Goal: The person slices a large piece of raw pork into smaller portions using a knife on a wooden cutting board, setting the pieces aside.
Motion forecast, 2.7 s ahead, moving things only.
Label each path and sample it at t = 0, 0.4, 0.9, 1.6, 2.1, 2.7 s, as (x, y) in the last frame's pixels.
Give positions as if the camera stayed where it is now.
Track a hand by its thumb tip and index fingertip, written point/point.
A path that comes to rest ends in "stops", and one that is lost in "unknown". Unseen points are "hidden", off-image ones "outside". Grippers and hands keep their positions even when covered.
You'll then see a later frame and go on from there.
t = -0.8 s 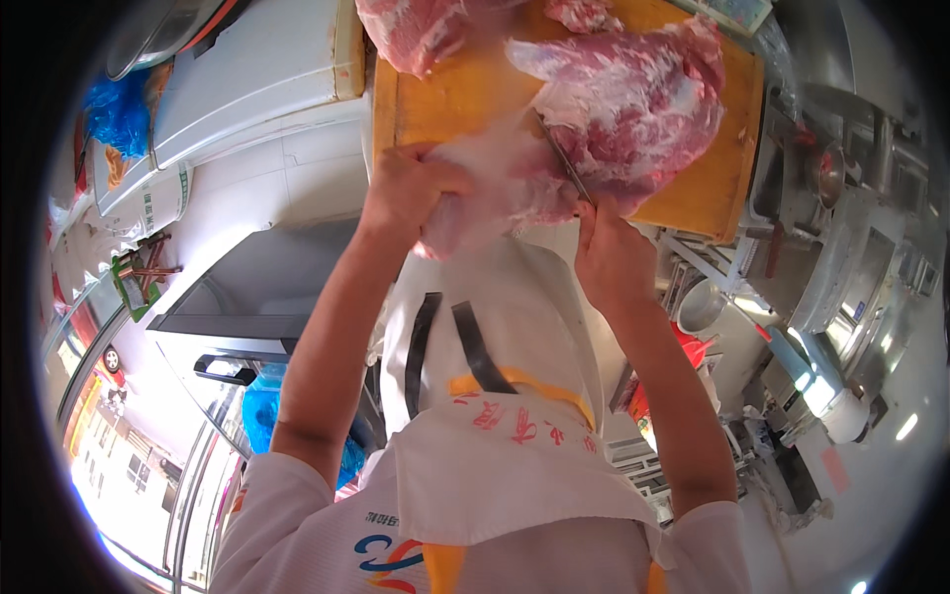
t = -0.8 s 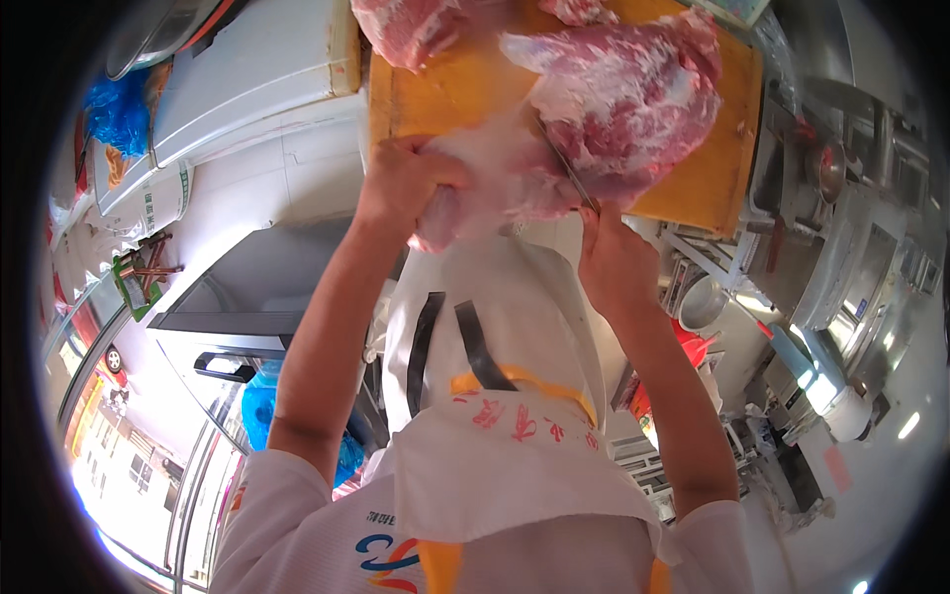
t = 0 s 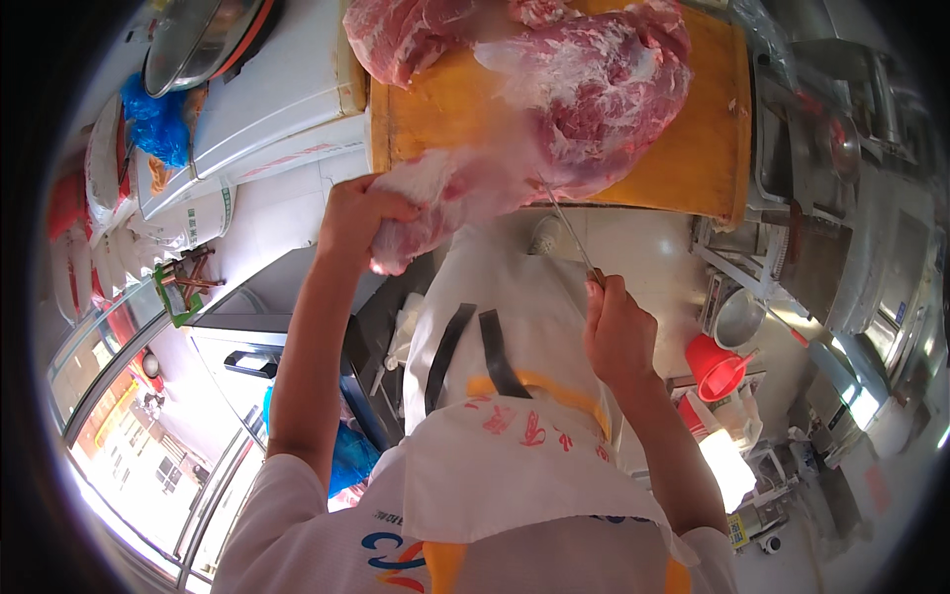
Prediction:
butcher knife: (577, 245) (552, 215) (604, 214) (726, 247) (709, 129) hidden
pale fatty pork portion: (442, 199) (423, 205) (262, 250) (419, 125) (369, 83) (404, 338)
left hand: (408, 207)/(412, 187) (387, 212)/(391, 190) (244, 269)/(252, 204) (352, 137)/(384, 69) (280, 113)/(359, 56) (388, 376)/(371, 305)
right hand: (586, 280)/(595, 282) (561, 250)/(576, 261) (604, 266)/(595, 264) (710, 288)/(688, 292) (698, 154)/(721, 168) (705, 126)/(719, 127)

